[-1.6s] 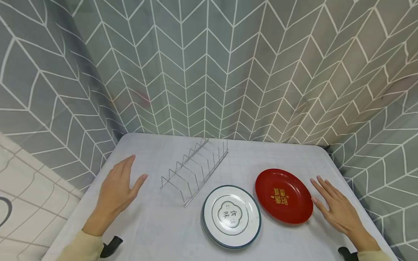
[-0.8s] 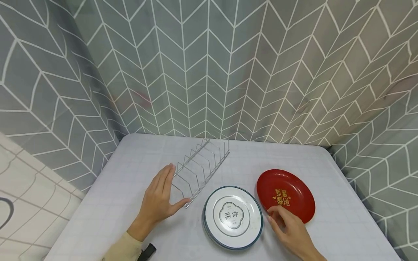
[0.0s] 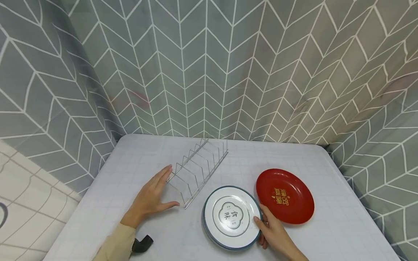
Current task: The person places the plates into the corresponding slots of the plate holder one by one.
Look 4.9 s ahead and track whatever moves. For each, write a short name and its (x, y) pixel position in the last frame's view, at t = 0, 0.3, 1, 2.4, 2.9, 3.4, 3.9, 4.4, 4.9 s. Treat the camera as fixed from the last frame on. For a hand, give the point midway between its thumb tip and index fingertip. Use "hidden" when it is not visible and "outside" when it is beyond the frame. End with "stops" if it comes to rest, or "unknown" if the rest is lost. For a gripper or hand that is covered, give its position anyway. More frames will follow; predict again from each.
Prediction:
white plate with black flower outline: (233, 216) (233, 216) (233, 216) (247, 213) (253, 193) (244, 159) (217, 147) (203, 152) (194, 163)
right hand: (253, 214) (254, 214) (254, 214) (269, 201) (275, 185) (262, 153) (231, 136) (213, 139) (201, 151)

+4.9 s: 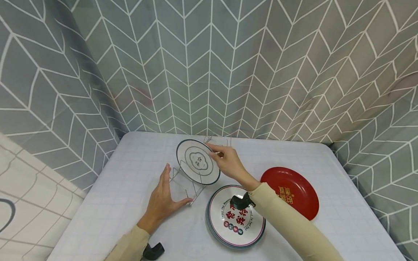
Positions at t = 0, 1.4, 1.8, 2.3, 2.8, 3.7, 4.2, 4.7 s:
white plate with red characters: (236, 215) (236, 215) (236, 215) (239, 213) (238, 215) (239, 215) (256, 208) (262, 167)
red plate with gold characters: (290, 194) (290, 194) (290, 194) (290, 194) (290, 193) (299, 189) stops
right hand: (205, 149) (237, 172) (260, 207) (259, 202) (263, 198) (257, 204) (275, 193) (283, 162)

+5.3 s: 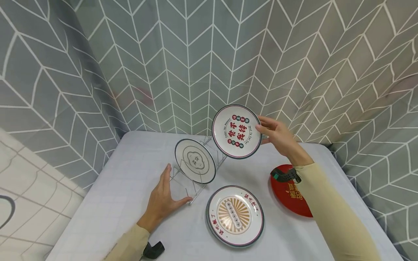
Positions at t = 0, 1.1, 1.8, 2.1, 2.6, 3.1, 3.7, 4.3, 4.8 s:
white plate with red characters: (237, 131) (208, 148) stops
white plate with orange sunburst: (235, 215) (235, 215) (235, 215) (235, 215) (235, 215) (235, 215) (241, 212) (253, 193) (251, 176)
right hand: (254, 122) (215, 138) (216, 139) (215, 139) (234, 155) (251, 194) (255, 199) (270, 181) (270, 166)

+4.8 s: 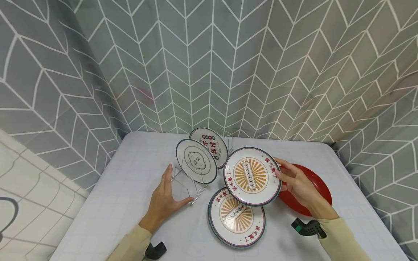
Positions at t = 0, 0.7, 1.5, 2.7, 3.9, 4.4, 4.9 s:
white plate with orange sunburst: (252, 176) (247, 123) (224, 133) stops
right hand: (272, 166) (265, 112) (234, 123) (220, 133) (229, 128) (242, 169) (250, 196)

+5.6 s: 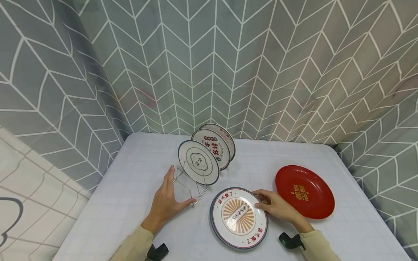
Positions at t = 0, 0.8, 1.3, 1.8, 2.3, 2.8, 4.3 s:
white plate with orange sunburst: (240, 217) (247, 211) (250, 210) (259, 193) (260, 163) (258, 122) (230, 131)
right hand: (252, 202) (259, 192) (264, 191) (275, 175) (278, 148) (277, 108) (226, 127)

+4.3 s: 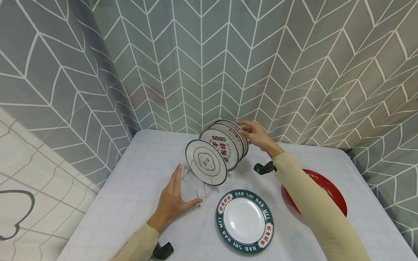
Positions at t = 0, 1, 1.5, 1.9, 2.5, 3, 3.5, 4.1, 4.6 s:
plate with lettered teal rim: (244, 221) (244, 221) (244, 221) (244, 221) (244, 221) (245, 221) (248, 218) (251, 215) (251, 215)
right hand: (236, 127) (242, 121) (243, 130) (246, 162) (260, 191) (253, 198) (254, 197) (256, 191) (255, 190)

